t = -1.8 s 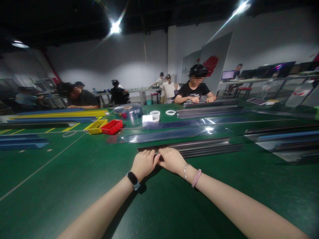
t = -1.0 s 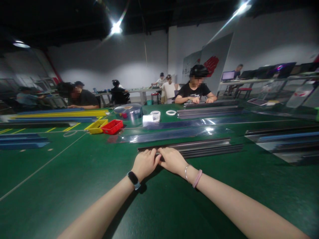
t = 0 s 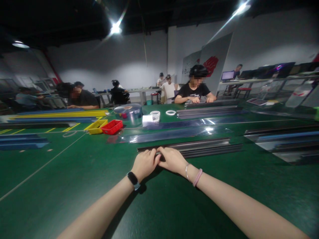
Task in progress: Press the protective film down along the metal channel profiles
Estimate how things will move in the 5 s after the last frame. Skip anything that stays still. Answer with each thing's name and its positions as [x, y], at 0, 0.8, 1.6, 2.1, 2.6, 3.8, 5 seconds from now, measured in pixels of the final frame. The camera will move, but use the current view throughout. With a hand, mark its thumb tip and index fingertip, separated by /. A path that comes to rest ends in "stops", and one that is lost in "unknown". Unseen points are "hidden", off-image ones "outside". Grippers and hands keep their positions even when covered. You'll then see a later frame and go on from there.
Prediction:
right hand: [158, 161]/[159, 152] [158, 160]/[159, 152] [159, 159]/[159, 153] [159, 159]/[160, 155] [161, 159]/[161, 155] [159, 160]/[163, 157] [162, 160]/[163, 159]

